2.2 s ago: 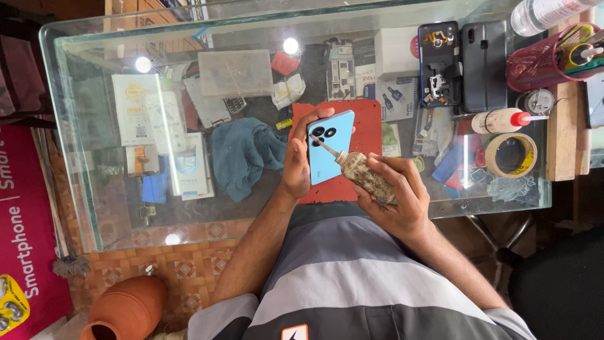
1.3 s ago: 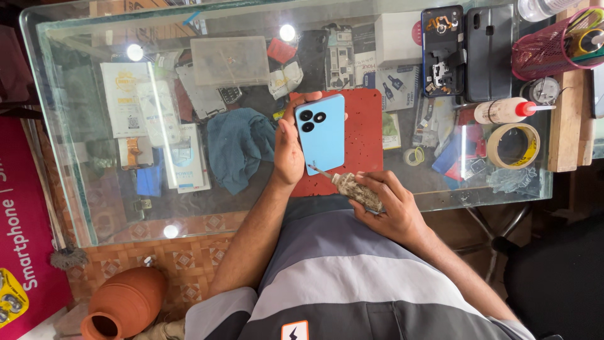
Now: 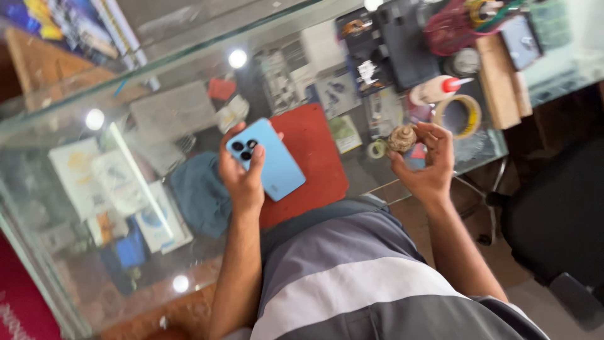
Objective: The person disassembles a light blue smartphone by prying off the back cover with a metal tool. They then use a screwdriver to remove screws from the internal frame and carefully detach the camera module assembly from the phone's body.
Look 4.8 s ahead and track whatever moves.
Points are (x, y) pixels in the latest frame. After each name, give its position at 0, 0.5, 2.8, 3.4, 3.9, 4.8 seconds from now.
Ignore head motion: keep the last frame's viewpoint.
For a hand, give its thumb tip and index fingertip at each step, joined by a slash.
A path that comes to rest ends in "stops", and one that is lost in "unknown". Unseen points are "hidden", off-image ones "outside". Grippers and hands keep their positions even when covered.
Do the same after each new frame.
light blue smartphone: (266, 160) (275, 163) (268, 170) (285, 190) (284, 194) (286, 194)
light blue phone back cover: (266, 160) (275, 163) (268, 170) (285, 190) (284, 194) (288, 196)
grimy squeeze bottle with needle tip: (403, 140) (397, 124) (378, 118) stops
thin metal pry tool: hidden hidden (337, 148) (368, 164) (376, 170) (358, 208)
left hand: (262, 147)/(243, 125) (272, 147)/(252, 129) (265, 152)/(250, 141) (287, 167)/(274, 158) (289, 173)/(275, 164) (291, 182)/(273, 177)
right hand: (393, 153)/(422, 126) (377, 131)/(402, 111) (340, 145)/(345, 139) (323, 160)/(329, 153) (326, 164)/(331, 155) (308, 171)/(319, 173)

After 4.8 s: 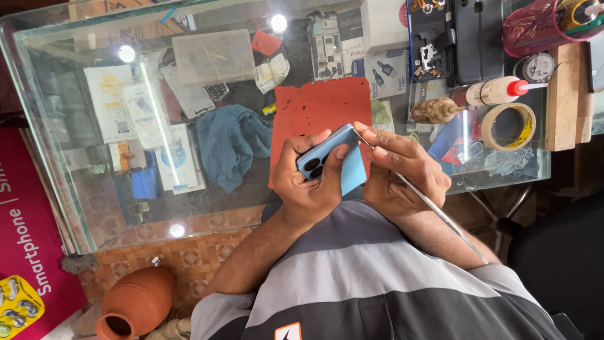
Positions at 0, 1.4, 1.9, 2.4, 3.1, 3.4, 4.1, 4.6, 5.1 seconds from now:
light blue smartphone: (334, 162) (337, 163) (323, 130) (334, 121) (318, 121) (307, 124) (308, 117) (311, 117) (302, 114)
light blue phone back cover: (336, 164) (338, 165) (325, 136) (337, 133) (327, 133) (319, 135) (315, 133) (317, 134) (309, 133)
thin metal pry tool: (417, 193) (473, 117) (428, 108) (423, 97) (397, 117) (388, 115) (382, 125) stops
left hand: (343, 150)/(325, 141) (352, 153)/(334, 146) (339, 124)/(325, 117) (338, 120)/(344, 114) (316, 120)/(322, 121) (310, 123)/(312, 126) (309, 129)/(299, 117) (324, 122)/(300, 122) (292, 124)/(284, 118)
right hand: (370, 142)/(383, 147) (392, 128)/(402, 128) (370, 114)/(377, 112) (365, 110)/(369, 107) (348, 122)/(354, 118) (335, 125)/(338, 122) (331, 127)/(337, 125) (342, 130)/(345, 128) (349, 138)/(355, 137)

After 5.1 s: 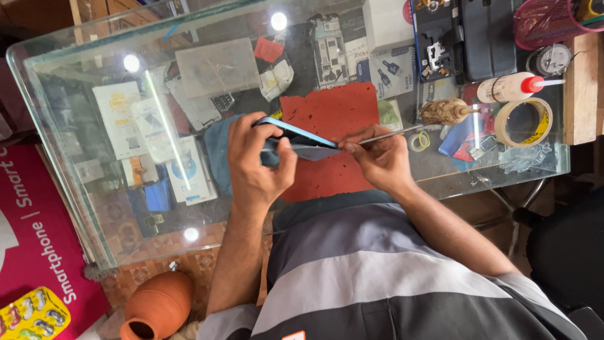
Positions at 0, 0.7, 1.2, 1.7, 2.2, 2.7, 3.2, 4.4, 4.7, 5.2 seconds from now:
light blue smartphone: (296, 133) (314, 136) (320, 132) (328, 122) (325, 125) (319, 129) (319, 131) (322, 124) (330, 117) (334, 110)
light blue phone back cover: (304, 151) (312, 143) (318, 140) (325, 131) (322, 133) (317, 137) (318, 140) (324, 135) (334, 146) (340, 150)
thin metal pry tool: (382, 137) (426, 131) (431, 124) (442, 124) (421, 134) (418, 133) (409, 136) (419, 137) (409, 125) (410, 129)
left hand: (287, 143)/(279, 139) (293, 135)/(287, 143) (362, 153)/(336, 136) (361, 140)/(349, 134) (351, 133)/(347, 139) (339, 138)/(346, 140) (339, 146)/(348, 145) (311, 125)/(328, 127) (335, 146)/(338, 123) (338, 162)/(341, 117)
right hand: (348, 149)/(353, 148) (374, 134)/(375, 132) (380, 131)/(385, 130) (390, 125)/(395, 125) (378, 134)/(380, 132) (374, 138)/(378, 136) (374, 137)/(379, 138) (377, 132)/(380, 128) (370, 124)/(371, 120) (370, 129)/(372, 126)

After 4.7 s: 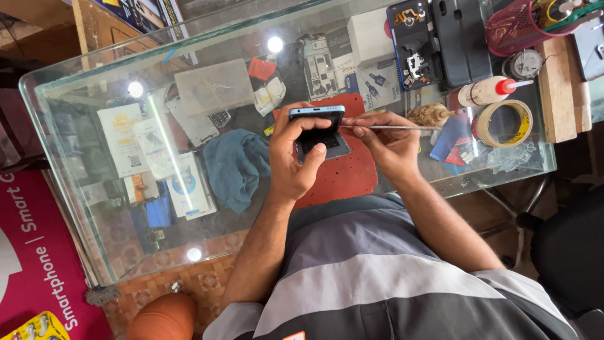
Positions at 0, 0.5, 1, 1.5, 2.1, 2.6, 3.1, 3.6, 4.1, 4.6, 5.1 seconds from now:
light blue smartphone: (317, 121) (321, 114) (320, 121) (327, 129) (328, 145) (325, 121) (324, 100) (324, 102) (328, 104) stops
light blue phone back cover: (322, 147) (328, 152) (321, 138) (325, 155) (324, 166) (322, 144) (321, 107) (321, 105) (326, 108) stops
thin metal pry tool: (394, 127) (396, 129) (396, 127) (396, 130) (398, 137) (397, 131) (390, 122) (385, 128) stops
left hand: (323, 147)/(325, 126) (327, 163)/(328, 120) (338, 142)/(329, 135) (338, 174)/(327, 163) (331, 189)/(324, 174) (333, 161)/(323, 153) (326, 113)/(319, 105) (323, 109)/(318, 108) (324, 111)/(320, 108) stops
right hand: (358, 128)/(359, 125) (359, 134)/(361, 131) (354, 135)/(357, 132) (351, 139)/(354, 137) (351, 144)/(356, 143) (351, 136)/(354, 134) (350, 126)/(352, 125) (348, 132)/(351, 131) (345, 133)/(348, 134) (343, 139)/(346, 138) (341, 136)/(344, 138)

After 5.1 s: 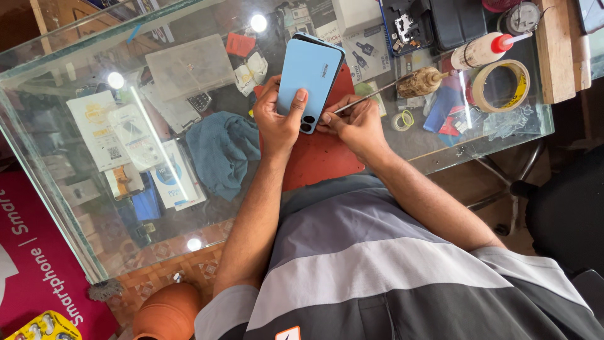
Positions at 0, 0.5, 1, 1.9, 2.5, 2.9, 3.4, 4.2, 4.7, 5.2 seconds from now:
light blue smartphone: (311, 81) (310, 86) (310, 83) (269, 96) (271, 104) (279, 132) (293, 150) (305, 166) (302, 158) (302, 158)
light blue phone back cover: (308, 85) (307, 90) (301, 106) (260, 95) (272, 102) (295, 128) (300, 147) (305, 154) (304, 142) (300, 135)
thin metal pry tool: (365, 97) (359, 102) (354, 112) (337, 118) (286, 105) stops
left hand: (304, 88)/(301, 88) (304, 95)/(302, 97) (294, 112)/(298, 104) (247, 100)/(264, 86) (249, 128)/(269, 107) (269, 163)/(288, 135) (301, 191)/(290, 193) (309, 155)/(304, 137) (301, 137)/(300, 128) (298, 135)/(298, 126)
right hand: (325, 113)/(328, 115) (323, 119)/(329, 118) (322, 124)/(327, 122) (318, 118)/(321, 116) (343, 139)/(364, 117) (323, 147)/(334, 98) (344, 127)/(341, 115) (345, 136)/(337, 116) (345, 129)/(337, 117) (338, 120)/(336, 116)

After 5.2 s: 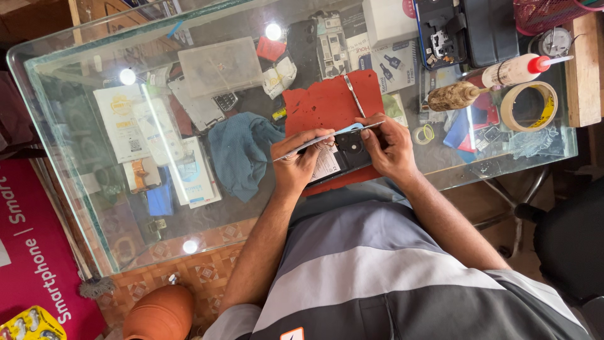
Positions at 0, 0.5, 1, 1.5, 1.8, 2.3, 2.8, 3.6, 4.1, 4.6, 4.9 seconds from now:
light blue smartphone: (335, 159) (335, 159) (335, 159) (335, 159) (335, 159) (335, 159) (342, 154) (368, 129) (364, 133) (356, 135) (327, 129)
light blue phone back cover: (328, 138) (327, 127) (335, 119) (335, 116) (303, 106) (232, 126) (243, 124) stops
thin metal pry tool: (356, 98) (356, 98) (356, 98) (356, 98) (355, 102) (377, 100) (399, 104) stops
left hand: (324, 138)/(326, 130) (329, 132)/(326, 126) (335, 129)/(331, 122) (334, 128)/(331, 120) (311, 119)/(312, 115) (240, 132)/(250, 143) (328, 192)/(313, 145) (351, 159)/(337, 122) (353, 163)/(337, 123) (346, 164)/(323, 119) (346, 159)/(298, 129)
right hand: (364, 128)/(361, 123) (369, 131)/(364, 127) (365, 125)/(366, 123) (368, 116)/(369, 117) (373, 108)/(362, 106) (373, 122)/(374, 110) (434, 105)/(495, 74) outside unknown

